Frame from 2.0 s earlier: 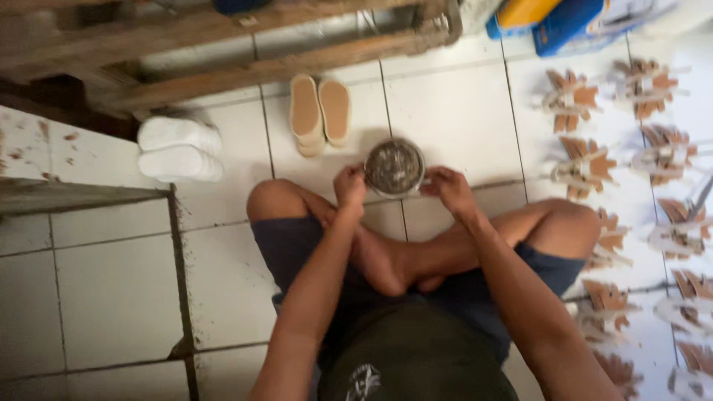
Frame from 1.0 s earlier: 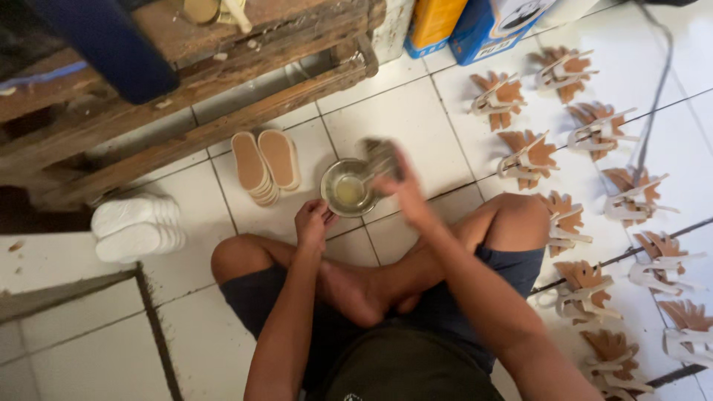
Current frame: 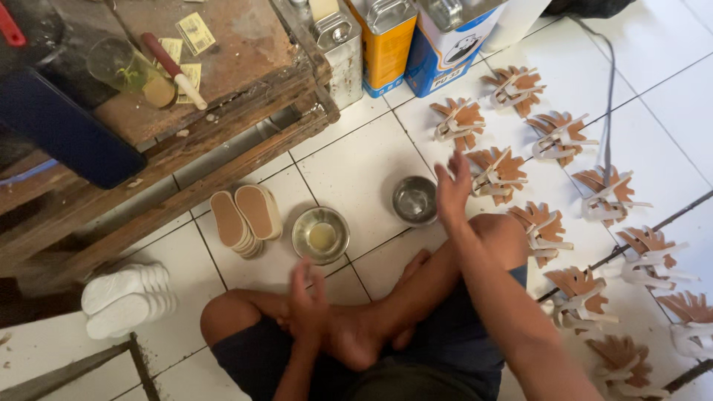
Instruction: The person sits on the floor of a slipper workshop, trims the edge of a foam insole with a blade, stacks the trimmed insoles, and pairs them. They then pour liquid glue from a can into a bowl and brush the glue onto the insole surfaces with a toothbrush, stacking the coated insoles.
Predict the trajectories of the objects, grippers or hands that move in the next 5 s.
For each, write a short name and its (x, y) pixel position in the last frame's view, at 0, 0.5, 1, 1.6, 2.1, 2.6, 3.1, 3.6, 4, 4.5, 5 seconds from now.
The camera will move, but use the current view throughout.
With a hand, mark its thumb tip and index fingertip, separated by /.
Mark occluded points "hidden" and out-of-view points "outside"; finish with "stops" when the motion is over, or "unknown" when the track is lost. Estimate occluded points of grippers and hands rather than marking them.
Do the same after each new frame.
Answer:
yellow metal glue can: (384, 42) (384, 42) (383, 78) (400, 80) (384, 144) (369, 177) (364, 176) (358, 171) (350, 173) (375, 183) (369, 182)
small white cap: hidden hidden hidden (384, 34) (384, 34) (338, 170) (301, 147) (301, 261) (302, 256) stops
left hand: (318, 273)/(308, 260) (342, 281)/(340, 277) (344, 280)/(341, 275) (344, 278)/(341, 273) (344, 278)/(341, 269) (342, 186)/(337, 158) (298, 161)/(293, 148) (292, 266)/(290, 251) (290, 264)/(291, 249) (292, 260)/(293, 248) (293, 258)/(292, 245)

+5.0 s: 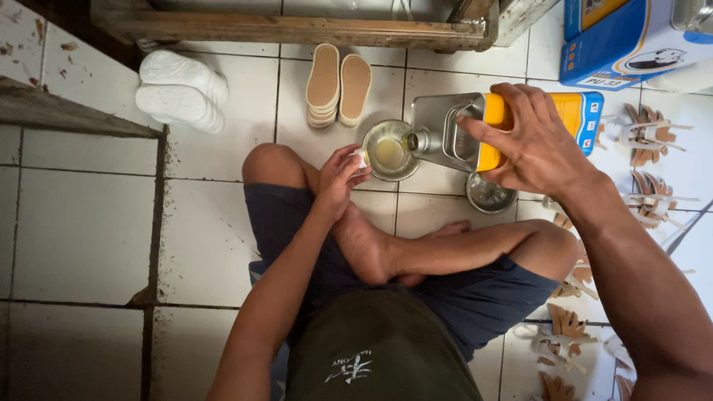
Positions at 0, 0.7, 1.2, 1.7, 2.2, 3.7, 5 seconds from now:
yellow metal glue can: (501, 130) (504, 135) (503, 135) (504, 137) (499, 144) (503, 133) (557, 69)
small white cap: (359, 159) (362, 161) (363, 158) (366, 149) (386, 134) (449, 116) (449, 116)
left hand: (356, 158)/(359, 146) (358, 159)/(360, 147) (364, 162)/(360, 148) (367, 153)/(361, 136) (387, 143)/(384, 125) (383, 114)/(379, 87) (367, 196)/(367, 186)
right hand: (487, 178)/(462, 124) (485, 181)/(461, 124) (482, 181)/(456, 123) (483, 184)/(460, 124) (477, 188)/(460, 127) (506, 175)/(562, 114) (529, 81)/(583, 95)

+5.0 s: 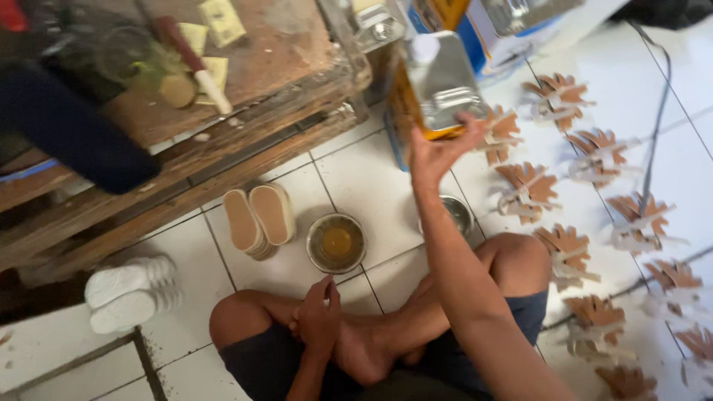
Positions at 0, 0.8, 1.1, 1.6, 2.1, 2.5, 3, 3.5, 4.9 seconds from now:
empty steel bowl: (452, 217) (452, 217) (452, 217) (436, 210) (402, 210) stops
yellow metal glue can: (432, 95) (442, 51) (413, 59) stops
left hand: (333, 286)/(328, 276) (339, 286)/(335, 277) (340, 281)/(335, 273) (282, 287)/(279, 280) (150, 322)/(165, 310) (127, 312)/(139, 300) (162, 297)/(161, 295) (215, 262)/(195, 251) (322, 267)/(304, 249)
right hand: (411, 122)/(461, 114) (412, 84)/(470, 58) (410, 80)/(439, 32) (442, 197)/(456, 189) (425, 190)/(449, 170) (443, 200)/(458, 185) (434, 205)/(446, 187) (419, 198)/(442, 177) (370, 261)/(366, 251)

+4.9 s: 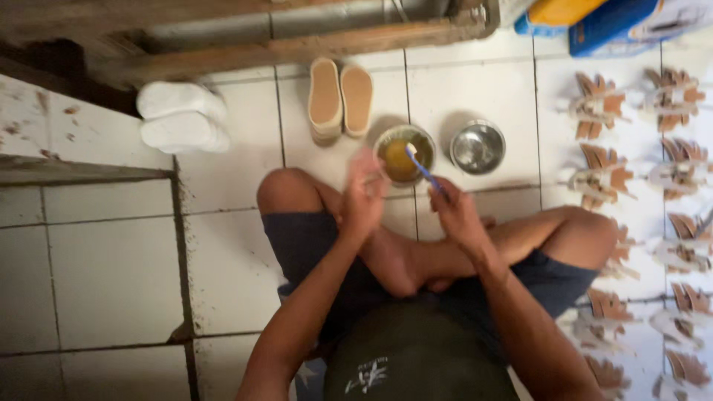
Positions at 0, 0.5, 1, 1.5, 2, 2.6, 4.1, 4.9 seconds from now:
blue toothbrush: (424, 170) (424, 156) (418, 161) (440, 174) (474, 161) (245, 361) outside hidden
left hand: (382, 177)/(372, 152) (377, 168)/(373, 159) (375, 167)/(374, 161) (372, 163)/(370, 156) (375, 177)/(365, 159) outside outside outside
right hand: (430, 189)/(427, 179) (435, 170)/(434, 164) (431, 172)/(418, 160) (456, 188)/(451, 176) (491, 177)/(473, 172) (261, 352)/(252, 354) outside outside

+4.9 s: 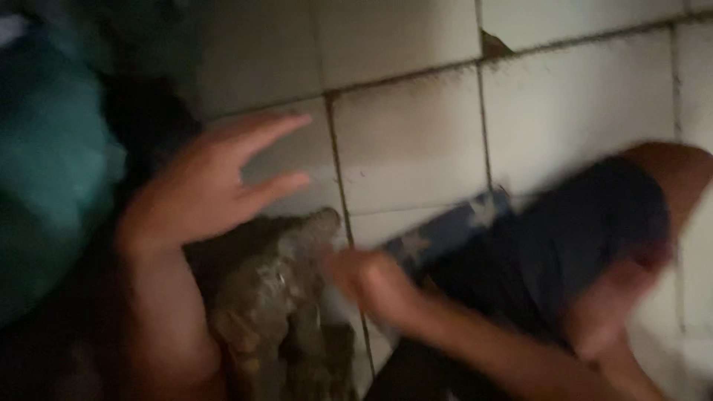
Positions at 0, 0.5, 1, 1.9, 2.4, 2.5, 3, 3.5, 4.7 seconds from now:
left hand: (300, 185)/(298, 119) (258, 135)/(237, 95) (416, 105)/(418, 74) outside outside outside outside outside outside
right hand: (345, 268)/(347, 273) (360, 243)/(354, 241) outside outside outside outside outside outside outside

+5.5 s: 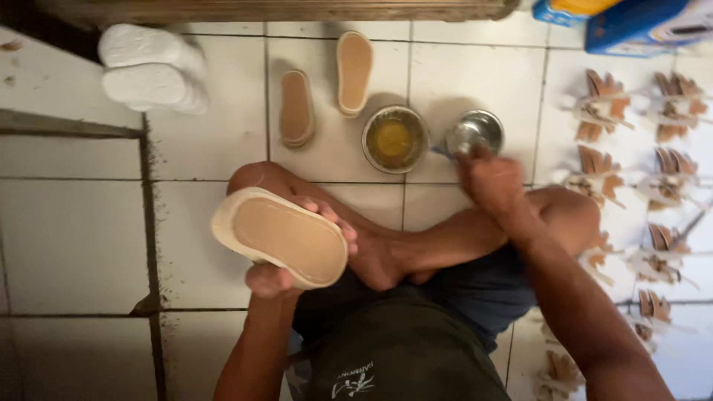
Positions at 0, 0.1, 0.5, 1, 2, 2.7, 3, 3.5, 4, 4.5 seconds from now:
blue toothbrush: (443, 153) (496, 150) (468, 248) (454, 270) (457, 259) (424, 334) (426, 344) (444, 304) (438, 320) (442, 323)
tall stack of tan insoles: (281, 237) (271, 231) (388, 243) (408, 248) (372, 303) (392, 313) (407, 307) (410, 269) (409, 246) (406, 250)
left hand: (279, 279)/(304, 206) (276, 271)/(300, 200) (375, 276)/(421, 206) (394, 283)/(445, 221) (429, 299)/(377, 253) (441, 314)/(394, 276) (409, 359)/(441, 265) (392, 332)/(442, 256) (399, 301)/(442, 238) (387, 292)/(442, 240)
right hand: (468, 163)/(459, 152) (511, 166)/(501, 151) (515, 248)/(519, 223) (485, 277)/(484, 262) (485, 278)/(495, 255) (454, 336)/(462, 323) (461, 322)/(471, 309) (481, 295)/(482, 289) (477, 310)/(470, 301) (487, 306)/(478, 302)

